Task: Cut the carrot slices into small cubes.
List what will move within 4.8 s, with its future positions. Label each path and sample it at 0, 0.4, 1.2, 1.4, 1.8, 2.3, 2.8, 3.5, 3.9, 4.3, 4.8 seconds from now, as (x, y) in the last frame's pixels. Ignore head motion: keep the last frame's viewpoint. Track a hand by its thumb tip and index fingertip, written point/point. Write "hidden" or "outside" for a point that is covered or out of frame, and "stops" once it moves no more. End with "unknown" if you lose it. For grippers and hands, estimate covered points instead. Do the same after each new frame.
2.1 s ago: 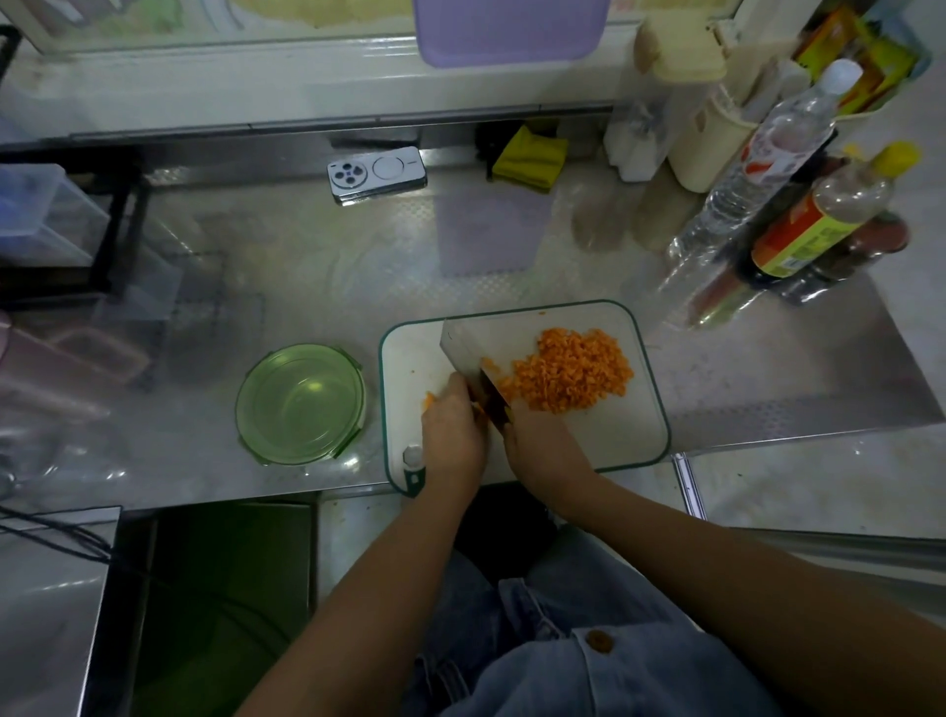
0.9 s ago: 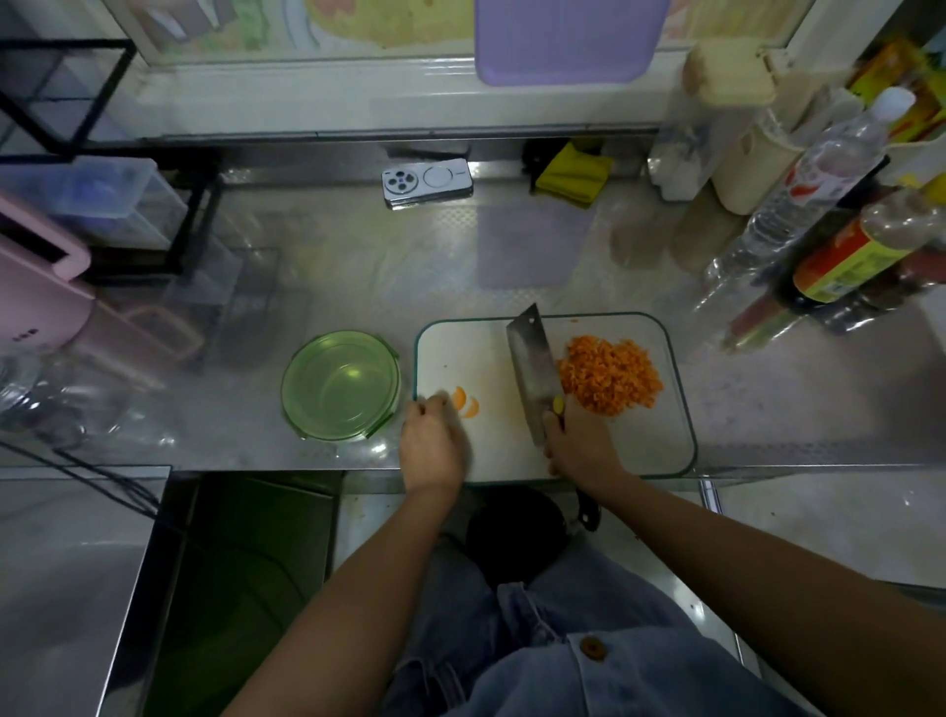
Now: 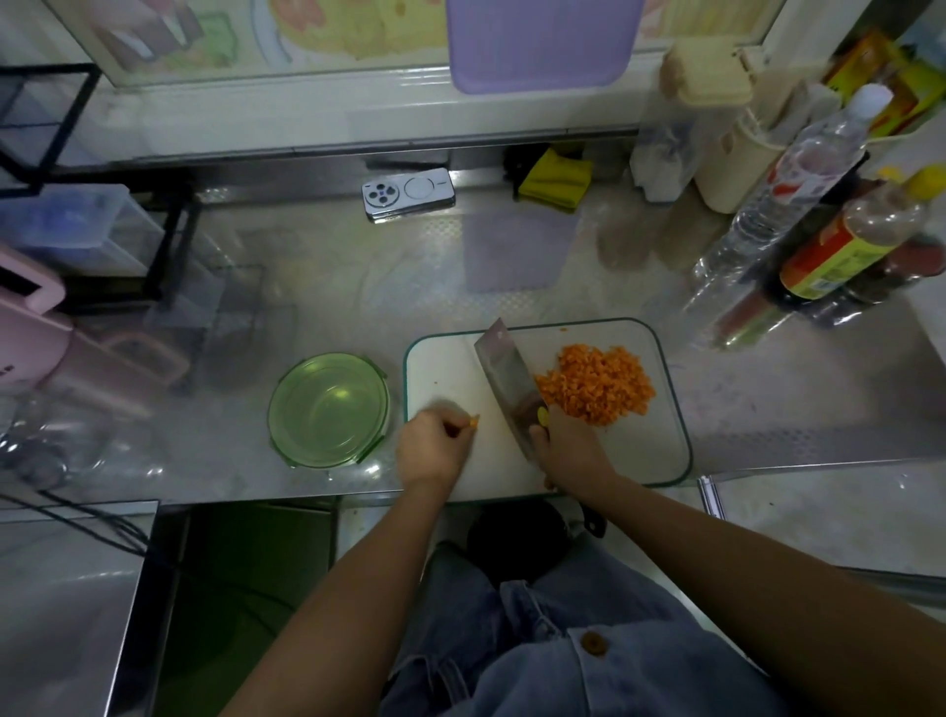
cleaver with black handle: (519, 404) (518, 402) (509, 396) (499, 399) (502, 390) (489, 398) (539, 385) (559, 359) (612, 375) (612, 346) (538, 375)
pile of diced carrot: (597, 384) (597, 384) (597, 384) (597, 384) (597, 384) (597, 384) (597, 384) (597, 384) (597, 411) (592, 388) (617, 378)
carrot slices: (471, 423) (464, 423) (502, 428) (500, 431) (501, 427) (497, 433) (515, 416) hidden hidden hidden hidden
left hand: (476, 422)/(470, 427) (468, 412)/(450, 423) (498, 424)/(485, 426) (496, 425)/(482, 429) (495, 424)/(485, 436) (489, 426)/(482, 429) (496, 413)/(498, 405) (526, 379)/(532, 361) (574, 383)/(557, 346) (568, 344)/(570, 372) (513, 364)/(533, 386)
right hand: (534, 423)/(541, 430) (534, 423)/(542, 427) (529, 422)/(538, 422) (531, 432)/(531, 431) (523, 421)/(527, 415) (516, 430)/(517, 424) (553, 412)/(554, 419) (572, 395)/(567, 396) (612, 392)/(599, 381) (612, 383)/(611, 387) (571, 390)/(557, 356)

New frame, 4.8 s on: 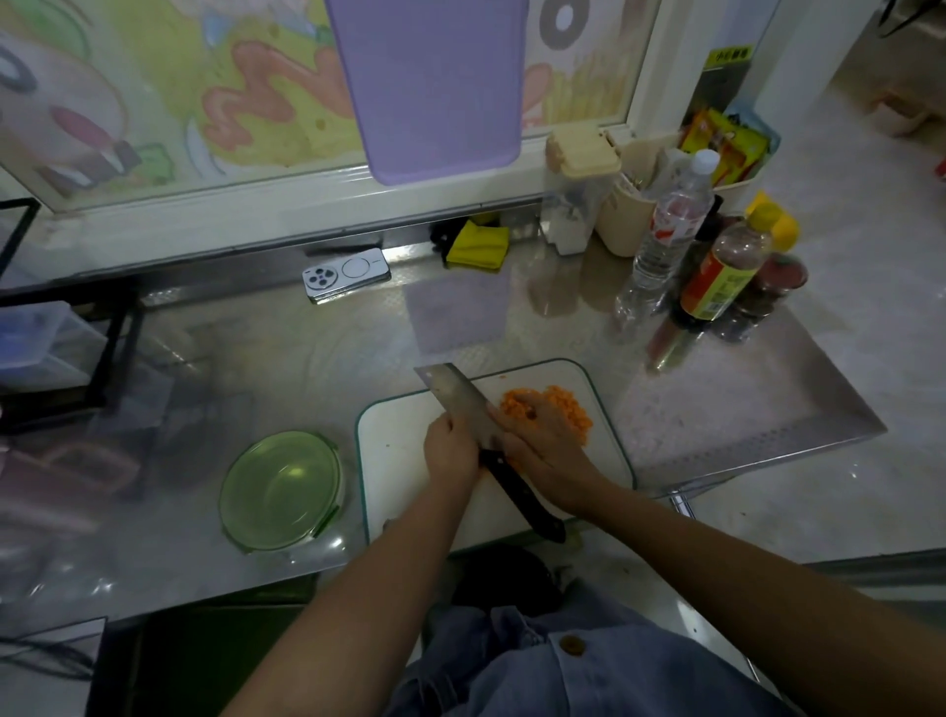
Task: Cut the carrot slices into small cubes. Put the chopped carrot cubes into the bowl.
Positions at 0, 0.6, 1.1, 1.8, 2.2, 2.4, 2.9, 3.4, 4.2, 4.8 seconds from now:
cleaver with black handle: (476, 423) (464, 434) (465, 411) (628, 382) (615, 385) (619, 396) stops
round green lid: (281, 489) (281, 489) (281, 489) (281, 489) (281, 489) (281, 489) (298, 481) (359, 425) (472, 427) (509, 429)
clear plastic bowl: (284, 492) (284, 492) (284, 492) (284, 492) (284, 492) (284, 492) (301, 486) (363, 432) (472, 434) (507, 436)
pile of diced carrot: (550, 411) (550, 411) (550, 411) (546, 420) (536, 426) (510, 435) (528, 425) stops
left hand: (455, 416)/(476, 433) (437, 421)/(449, 446) (448, 410)/(467, 434) (513, 427)/(491, 396) (475, 434)/(473, 421) (408, 433)/(408, 443) (283, 504)/(253, 526) (342, 451)/(319, 459) (450, 429)/(438, 411) (506, 440)/(484, 429)
right hand: (506, 432)/(493, 402) (496, 438)/(490, 407) (488, 467)/(493, 426) (631, 426)/(624, 399) (618, 430)/(623, 406) (523, 417)/(518, 405) (331, 503)/(346, 505) (390, 437)/(411, 439) (525, 377)/(528, 398) (561, 372)/(558, 399)

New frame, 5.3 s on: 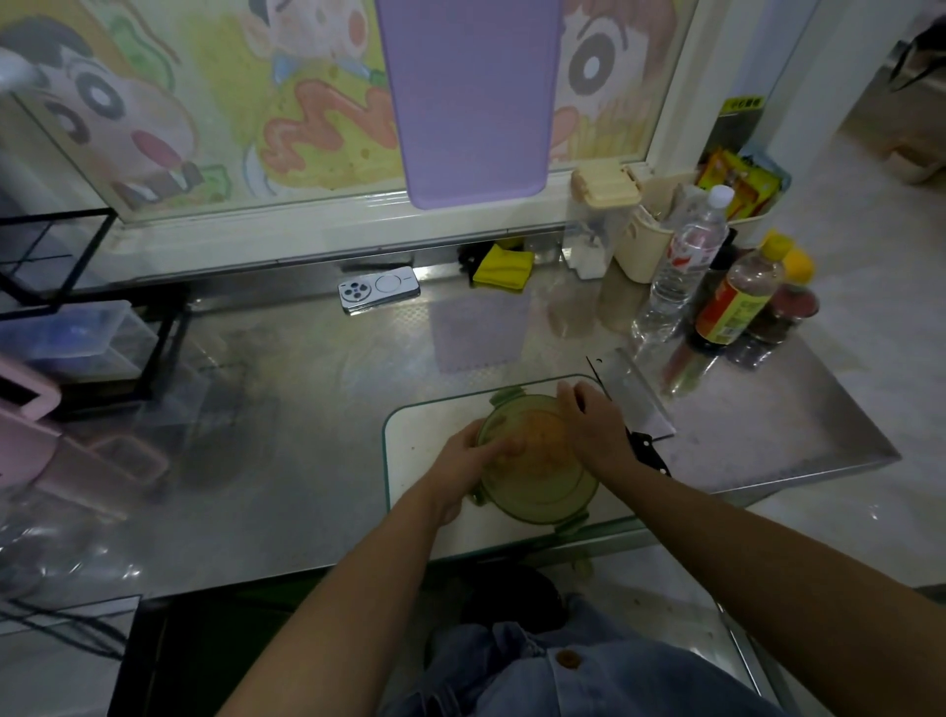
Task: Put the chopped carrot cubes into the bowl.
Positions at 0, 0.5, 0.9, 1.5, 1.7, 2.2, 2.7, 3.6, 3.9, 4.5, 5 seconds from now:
round green lid: (537, 458) (538, 416) (524, 389) (701, 376) (732, 417) (710, 420) stops
clear plastic bowl: (534, 463) (520, 438) (514, 420) (546, 409) (552, 407) (549, 430) (570, 460) (548, 505) (540, 510) (566, 638) (555, 604)
white cutting board with green rim: (507, 467) (507, 467) (507, 467) (507, 467) (507, 467) (507, 467) (507, 467) (486, 475) stops
left hand: (523, 438)/(512, 421) (483, 389)/(536, 417) (484, 377)/(533, 389) (497, 388)/(552, 403) (504, 389)/(561, 402) (492, 401)/(540, 424) (477, 509)/(433, 471) (445, 534)/(410, 486) (457, 508)/(461, 524) (526, 618)/(537, 628) (517, 597)/(528, 610)
right hand: (563, 385)/(567, 415) (591, 393)/(579, 408) (522, 452)/(530, 387) (734, 399)/(718, 393) (720, 440)/(714, 434) (573, 411)/(566, 424) (600, 456)/(620, 460) (598, 496)/(606, 506) (593, 496)/(596, 508) (600, 592)/(608, 614) (559, 515)/(563, 528)

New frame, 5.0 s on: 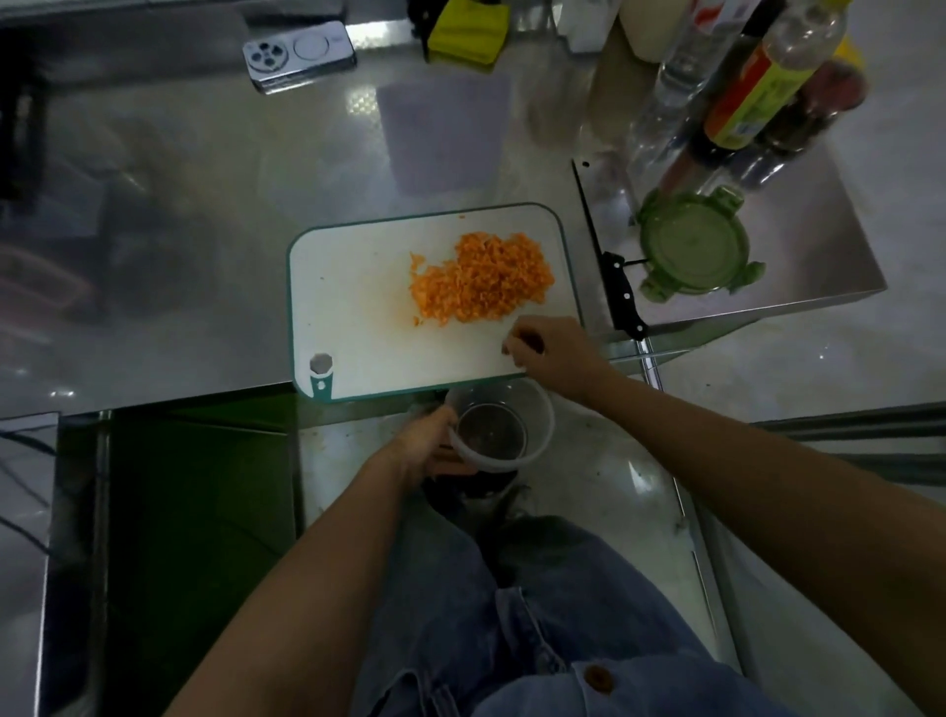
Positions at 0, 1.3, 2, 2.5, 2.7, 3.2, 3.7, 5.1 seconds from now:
clear plastic bowl: (498, 423) (498, 403) (502, 413) (498, 413) (498, 414) (492, 417) (491, 414) (482, 414)
pile of diced carrot: (482, 278) (470, 282) (468, 288) (461, 288) (459, 289) (462, 293) (458, 297) (449, 332)
right hand: (509, 339)/(512, 352) (523, 311)/(514, 278) (514, 334)/(494, 326) (489, 320)/(472, 292) (488, 317)/(473, 288) (503, 389)/(472, 372) (482, 273)/(471, 238) (477, 384)/(467, 339)

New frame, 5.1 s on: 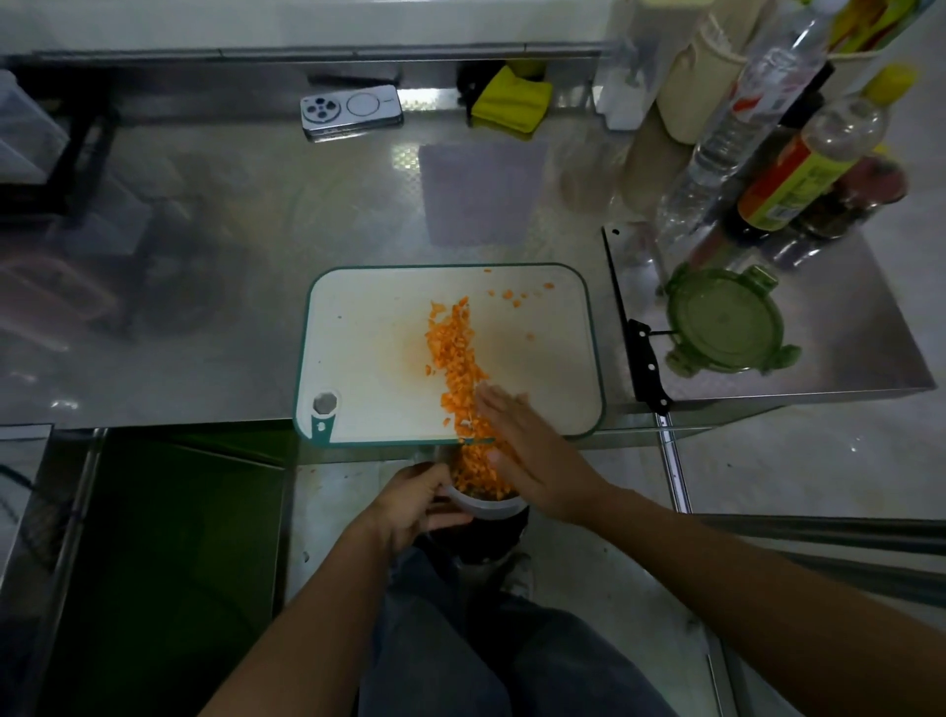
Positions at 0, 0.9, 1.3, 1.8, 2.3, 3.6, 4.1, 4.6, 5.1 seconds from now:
pile of diced carrot: (461, 384) (468, 461) (477, 459) (462, 469) (467, 477) (476, 472) (489, 468) stops
left hand: (455, 478)/(467, 479) (437, 484)/(445, 477) (443, 476)/(454, 474) (439, 476)/(448, 475) (442, 477)/(450, 476) (453, 473)/(461, 472) (454, 473)/(463, 467) (452, 474)/(459, 459) (449, 473)/(456, 460)
right hand: (485, 444)/(478, 394) (450, 390)/(438, 397) (484, 398)/(468, 382) (456, 418)/(448, 383) (458, 433)/(445, 441) (479, 449)/(457, 426) (512, 336)/(513, 295) (503, 315)/(499, 283) (469, 318)/(454, 309)

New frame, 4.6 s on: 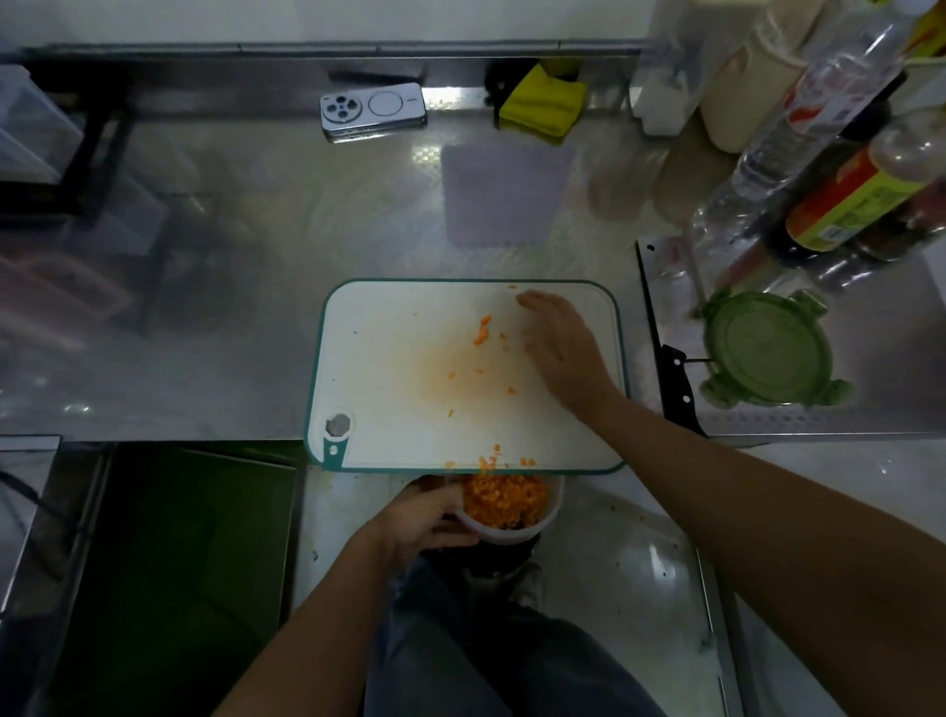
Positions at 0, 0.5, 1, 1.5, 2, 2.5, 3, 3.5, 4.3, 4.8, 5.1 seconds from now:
clear plastic bowl: (507, 501) (506, 503) (503, 502) (501, 502) (503, 502) (500, 501) (498, 504) (499, 506) (489, 511) (481, 518) (483, 520)
pile of diced carrot: (506, 498) (503, 500) (500, 500) (500, 499) (502, 497) (497, 495) (495, 499) (496, 499) (486, 504) (476, 513) (479, 518)
left hand: (468, 502)/(475, 484) (465, 501)/(473, 485) (463, 499)/(471, 483) (465, 499)/(470, 480) (465, 500)/(472, 486) (467, 498)/(475, 490) (471, 499)/(479, 495) (469, 505)/(480, 499) (462, 510)/(472, 506) (457, 515)/(468, 509) (455, 519)/(465, 512)
right hand: (528, 337)/(525, 301) (492, 340)/(476, 329) (487, 346)/(472, 321) (512, 366)/(490, 345) (508, 420)/(492, 385) (487, 445)/(468, 411) (501, 478)/(481, 454) (505, 483)/(483, 451) (494, 507)/(473, 460) (462, 497)/(438, 464) (480, 509)/(456, 484)

